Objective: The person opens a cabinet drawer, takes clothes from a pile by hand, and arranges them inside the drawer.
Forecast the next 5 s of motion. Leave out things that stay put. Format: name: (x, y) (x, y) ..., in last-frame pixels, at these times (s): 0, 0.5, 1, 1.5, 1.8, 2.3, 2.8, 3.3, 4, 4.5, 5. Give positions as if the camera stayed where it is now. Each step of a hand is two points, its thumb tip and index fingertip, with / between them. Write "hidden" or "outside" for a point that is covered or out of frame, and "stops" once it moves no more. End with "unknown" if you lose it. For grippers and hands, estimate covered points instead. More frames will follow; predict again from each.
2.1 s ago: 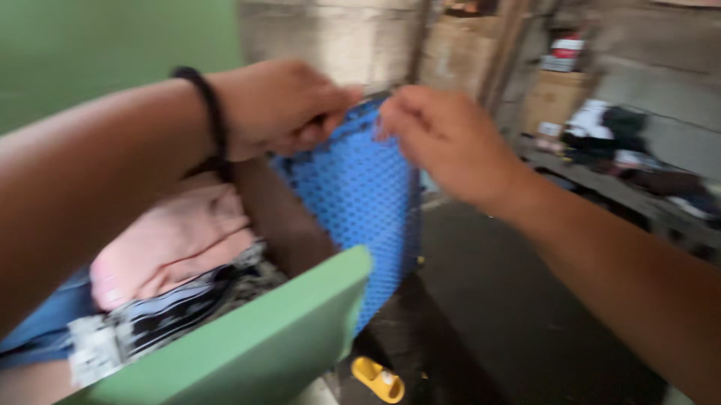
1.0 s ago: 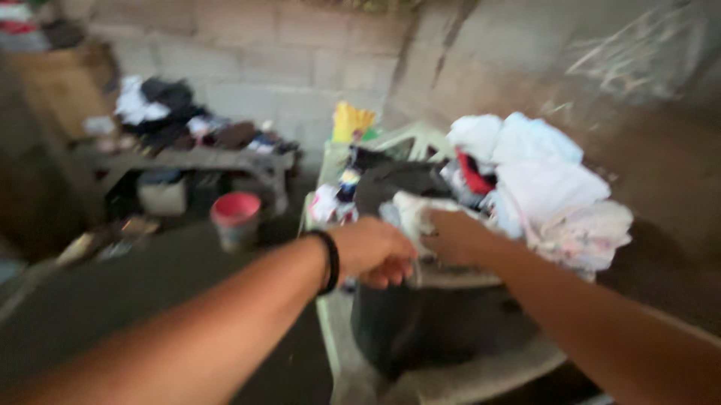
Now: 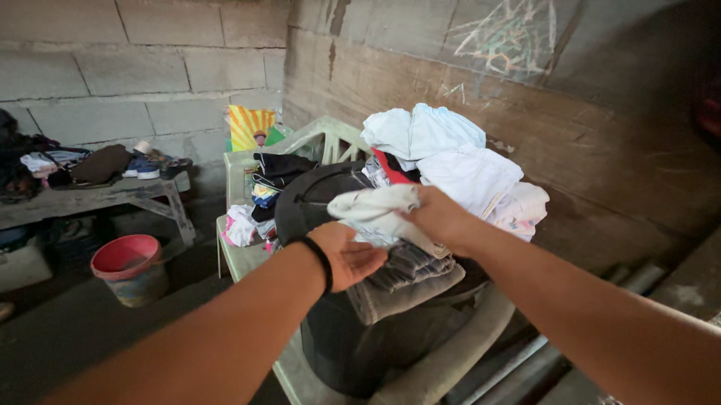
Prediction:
beige garment with lettered waistband: (381, 211) (353, 259) (232, 316) outside hidden hidden hidden hidden hidden hidden hidden
folded gray denim shorts: (408, 281) (408, 281) (408, 281) (408, 281) (408, 281) (408, 281) (408, 281) (408, 281) (408, 281) (393, 259) (378, 249)
left hand: (355, 232)/(373, 245) (329, 236)/(349, 233) (153, 338)/(210, 305) unknown
right hand: (399, 214)/(403, 212) (377, 214)/(367, 211) (272, 292)/(238, 279) unknown

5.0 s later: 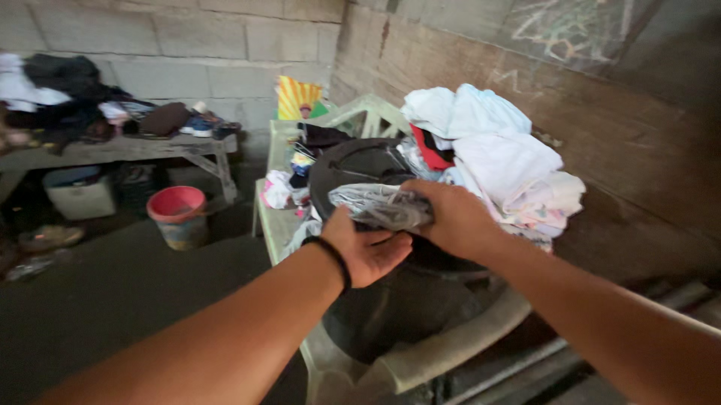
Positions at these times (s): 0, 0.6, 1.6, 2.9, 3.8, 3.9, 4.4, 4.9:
folded gray denim shorts: (381, 208) (259, 264) hidden hidden hidden hidden hidden hidden
pale pinkish-white folded cloth: (505, 163) (505, 163) (505, 163) (505, 163) (505, 163) (505, 163) (505, 163) (539, 118)
left hand: (358, 208)/(396, 232) (165, 322)/(205, 248) unknown
right hand: (414, 229)/(406, 193) (355, 167)/(282, 194) unknown

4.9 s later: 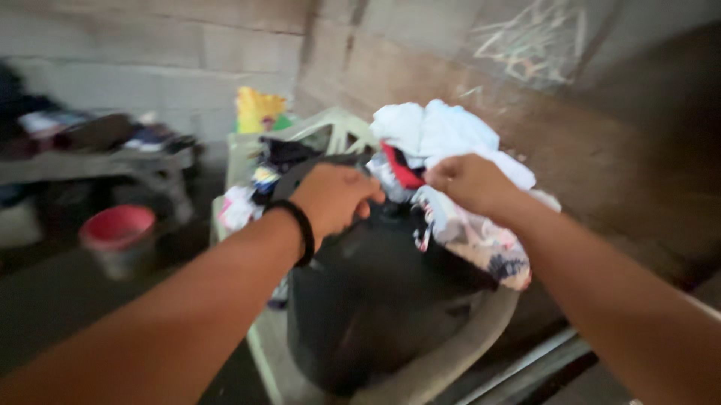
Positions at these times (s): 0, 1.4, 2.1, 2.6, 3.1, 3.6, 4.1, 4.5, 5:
pale pinkish-white folded cloth: (505, 171) (376, 244) (431, 260) (431, 260) (431, 260) (431, 260) (408, 258) (383, 216) (345, 230)
mint green printed garment: hidden (491, 161) (342, 164) (345, 191) (352, 192) (423, 205) (390, 232) (374, 200) (320, 170)
light pink printed shorts: hidden (444, 154) (444, 154) (444, 154) (444, 154) (510, 187) (515, 204) (489, 204) (432, 187)
stack of folded pastel and patterned clothes: (479, 236) (479, 236) (479, 236) (479, 236) (479, 236) (479, 236) (481, 242) (462, 253) (404, 250)
left hand: (377, 184)/(379, 200) (359, 215)/(370, 230) (360, 190)/(373, 197) (349, 241)/(337, 205) (342, 242)/(317, 230) (395, 209)/(381, 183) (367, 252)/(355, 229) (373, 199)/(364, 176) (405, 199)/(391, 171)
right hand: (430, 180)/(431, 180) (499, 177)/(504, 186) (353, 254)/(349, 223) (394, 251)/(420, 229) (401, 227)/(409, 217) (507, 188)/(529, 168) (512, 217)/(508, 227) (494, 226)/(488, 232) (461, 238)/(466, 248)

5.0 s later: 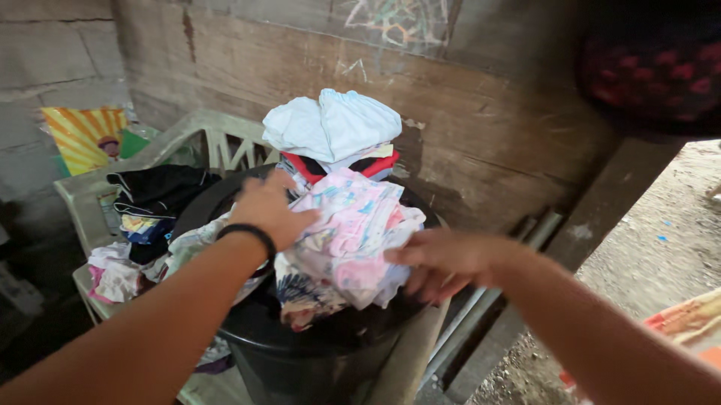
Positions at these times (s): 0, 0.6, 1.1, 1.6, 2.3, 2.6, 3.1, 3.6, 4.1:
light pink printed shorts: (355, 225) (341, 214) (327, 220) (347, 245) hidden hidden hidden hidden hidden
stack of folded pastel and patterned clothes: (332, 281) (357, 276) stops
left hand: (314, 218)/(285, 187) (325, 218)/(328, 194) (280, 215)/(285, 191) (301, 191)/(272, 213) unknown
right hand: (394, 253)/(398, 255) (376, 190)/(362, 169) (340, 180)/(329, 165) (328, 137)/(331, 100) unknown

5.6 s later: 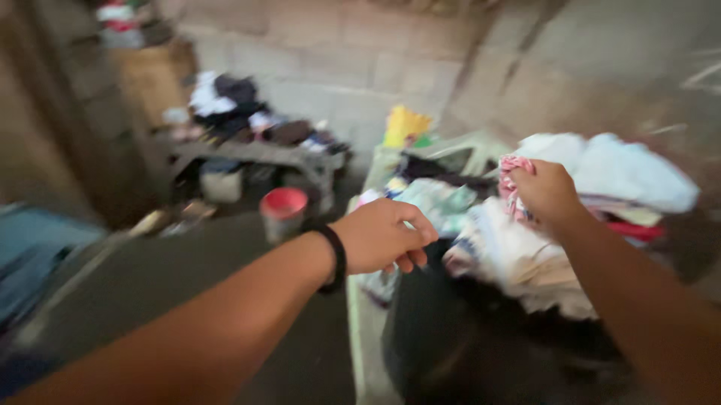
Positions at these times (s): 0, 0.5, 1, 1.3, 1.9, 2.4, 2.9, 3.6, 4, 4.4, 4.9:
bright pink Hello Kitty shorts: (516, 189) (543, 206) (532, 238) (523, 236) (511, 242) (400, 231) outside hidden hidden hidden hidden
left hand: (423, 238)/(429, 240) (512, 176)/(500, 171) (499, 272)/(497, 264) (487, 260)/(464, 261) (444, 224)/(441, 234) (315, 251)/(333, 207) outside unknown
right hand: (508, 168)/(500, 177) (617, 152)/(598, 155) (611, 289)/(598, 275) (616, 251)/(601, 248) (580, 238)/(558, 228) (458, 219)/(423, 193) (185, 303)/(120, 255) unknown

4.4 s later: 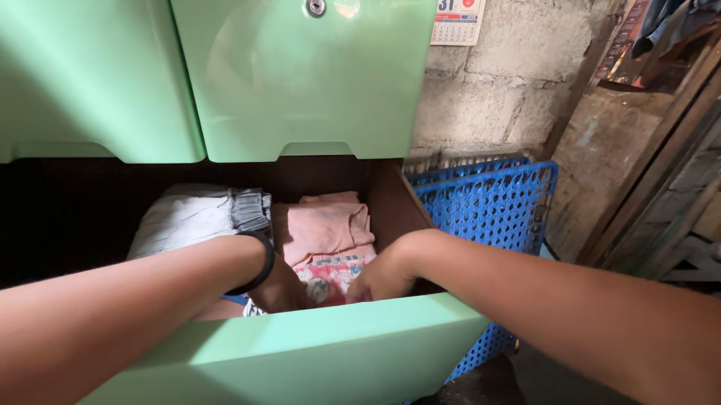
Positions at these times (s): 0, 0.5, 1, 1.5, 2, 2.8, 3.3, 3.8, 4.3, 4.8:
white folded garment with gray band: hidden hidden hidden hidden hidden hidden outside outside (562, 260) (361, 222)
left hand: (290, 321)/(311, 316) (434, 216)/(432, 222) outside outside unknown
right hand: (373, 327)/(351, 311) (464, 237)/(445, 223) outside unknown

